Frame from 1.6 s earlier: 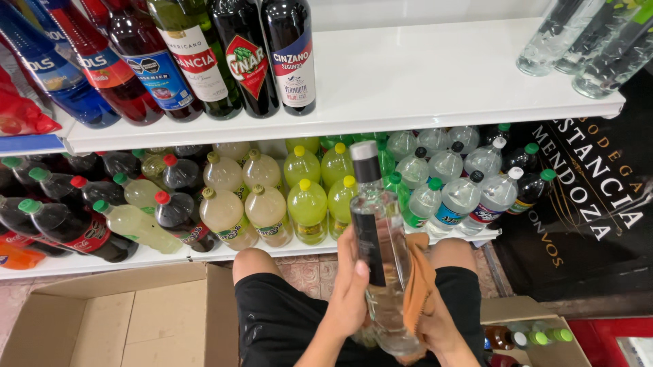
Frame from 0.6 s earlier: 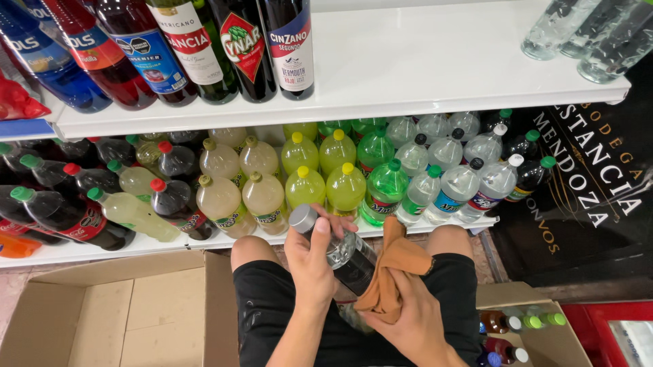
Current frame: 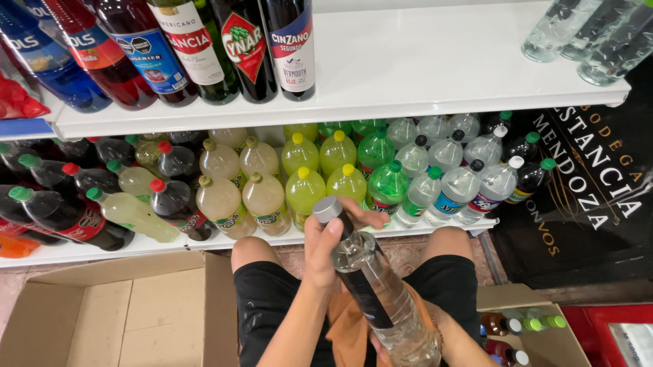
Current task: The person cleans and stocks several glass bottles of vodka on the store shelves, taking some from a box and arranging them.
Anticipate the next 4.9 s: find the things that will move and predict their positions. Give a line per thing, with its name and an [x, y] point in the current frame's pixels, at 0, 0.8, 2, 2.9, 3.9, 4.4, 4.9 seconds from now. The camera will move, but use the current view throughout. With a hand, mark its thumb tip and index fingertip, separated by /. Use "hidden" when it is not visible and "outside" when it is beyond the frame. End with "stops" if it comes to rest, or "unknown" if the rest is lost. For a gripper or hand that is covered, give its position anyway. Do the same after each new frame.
clear vodka bottle with black label: [380, 294] [398, 306] [370, 270] [367, 287] [362, 289] [350, 289] [331, 289]
orange cleaning cloth: [352, 326] [367, 340] [404, 265] [400, 273] [397, 291] [438, 152] [422, 58]
left hand: [344, 226]/[365, 219] [388, 236]/[376, 256] [358, 244]/[358, 266] [397, 266]/[386, 277] [365, 261]/[356, 275] [341, 273]/[333, 288] [323, 268]/[319, 283]
right hand: [386, 327]/[376, 346] [388, 275]/[392, 276] [416, 260]/[401, 268] [385, 283]/[374, 247] [391, 267]/[384, 278] [427, 157]/[435, 132] [384, 81]/[409, 35]

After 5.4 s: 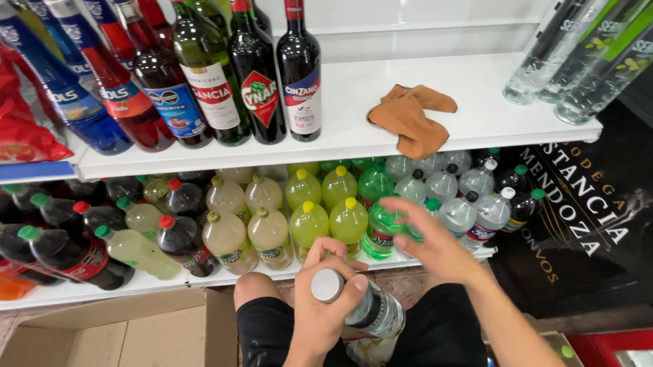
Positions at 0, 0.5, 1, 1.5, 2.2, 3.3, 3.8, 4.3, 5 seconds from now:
clear vodka bottle with black label: [367, 305] [475, 298] [589, 217] outside [593, 51] [579, 51] [600, 52] [603, 54] [606, 53]
left hand: [366, 282]/[359, 296] [499, 311]/[484, 314] [479, 254]/[473, 224] [376, 308]/[375, 309] [374, 311]/[371, 313] stops
right hand: [397, 240]/[384, 207] [413, 313]/[424, 301] [471, 255]/[511, 223] [531, 118]/[582, 89] [524, 82]/[573, 69] [507, 119]/[550, 101] [526, 114]/[576, 99] [529, 119]/[577, 109] [532, 119]/[581, 109]

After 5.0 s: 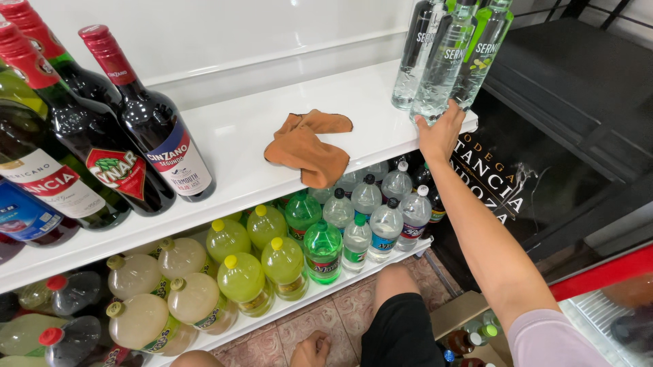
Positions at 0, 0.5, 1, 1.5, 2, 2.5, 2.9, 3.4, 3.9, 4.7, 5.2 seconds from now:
clear vodka bottle with black label: [443, 63] [444, 61] [444, 63] [443, 63] [444, 63] [442, 65] [441, 67] [432, 127] stops
left hand: [331, 342]/[330, 343] [332, 342]/[330, 343] [333, 341]/[331, 343] [332, 342]/[331, 343] [332, 342]/[330, 344] [331, 342]/[330, 345] [331, 342]/[331, 345] [334, 342]/[335, 342] [348, 342]/[349, 346] [407, 352]/[415, 358] outside
right hand: [418, 119]/[453, 103] [420, 118]/[454, 102] [420, 117]/[452, 103] [415, 117]/[450, 108] [416, 118]/[448, 111] [416, 118]/[449, 110] [418, 121]/[449, 110] [439, 217]/[451, 206] outside outside outside

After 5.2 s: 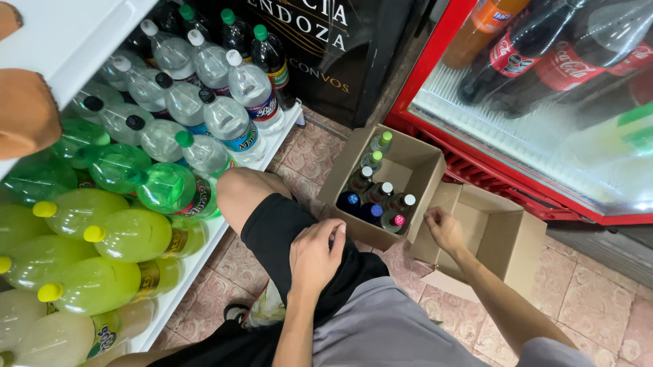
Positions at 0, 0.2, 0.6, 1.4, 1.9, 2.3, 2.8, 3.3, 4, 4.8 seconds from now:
orange cleaning cloth: [22, 107] [22, 107] [22, 107] [22, 107] [22, 107] [22, 107] outside outside outside outside
clear vodka bottle with red label: [402, 206] [402, 206] [394, 204] [445, 161] [236, 262] [128, 309] outside outside outside outside
left hand: [344, 232]/[344, 231] [342, 231]/[344, 232] [336, 229]/[338, 231] [321, 228]/[329, 225] [217, 324]/[268, 243] outside/[202, 267] outside/[165, 323] outside outside outside
right hand: [425, 219]/[426, 220] [410, 206]/[420, 204] [396, 208]/[404, 199] [465, 131]/[478, 134] [176, 192]/[207, 188] outside outside outside outside outside

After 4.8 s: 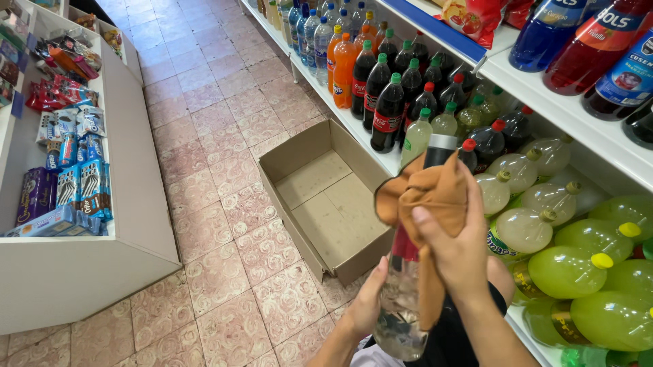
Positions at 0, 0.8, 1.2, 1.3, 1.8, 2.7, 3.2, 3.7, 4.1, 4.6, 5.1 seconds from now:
orange cleaning cloth: [426, 214] [439, 261] [449, 287] [459, 288] [480, 339] outside outside outside outside [560, 357] outside
clear vodka bottle with red label: [413, 265] [433, 227] [443, 225] [454, 226] [472, 239] [545, 265] [628, 324] outside outside [591, 285] [585, 286]
left hand: [389, 261]/[429, 263] [406, 255]/[429, 234] [419, 260]/[445, 240] [426, 264]/[448, 241] [493, 319]/[475, 250] [586, 334]/[540, 260] [600, 357]/[613, 320] [553, 362]/outside outside [553, 312]/[578, 304] [554, 303]/[590, 314]
right hand: [419, 217]/[451, 174] [416, 276]/[474, 233] [428, 308]/[484, 267] [430, 309]/[491, 272] [504, 339]/[504, 315] [532, 361]/[543, 343] outside outside outside [534, 353]/[621, 345] outside

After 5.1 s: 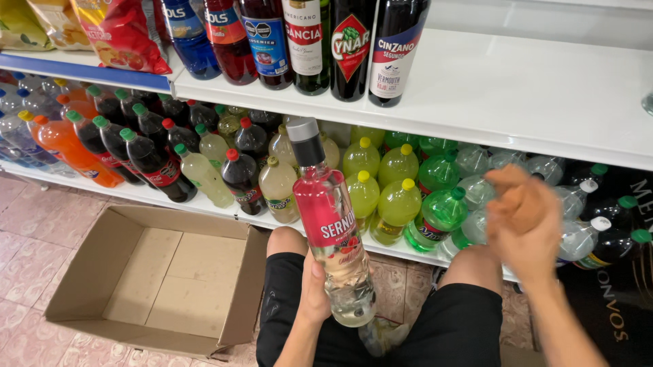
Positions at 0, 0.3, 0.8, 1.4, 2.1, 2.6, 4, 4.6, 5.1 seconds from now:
orange cleaning cloth: [515, 204] [606, 87] [619, 114] [619, 114] [619, 114] [620, 112] [490, 88] stops
clear vodka bottle with red label: [333, 234] [357, 244] [406, 258] [510, 301] [614, 305] outside outside outside outside
left hand: [318, 269]/[353, 246] [340, 281]/[375, 254] [387, 286]/[411, 246] [479, 335]/[494, 286] [540, 361]/[540, 286] [645, 189]/[641, 157] [503, 154]/[489, 113] [499, 156]/[488, 113] [497, 158]/[488, 113]
right hand: [494, 214]/[496, 187] [578, 112]/[643, 66] [442, 265]/[426, 205] [496, 303]/[526, 262] [533, 310]/[586, 283] [627, 304]/outside [638, 84]/outside [640, 76]/outside [601, 131]/outside

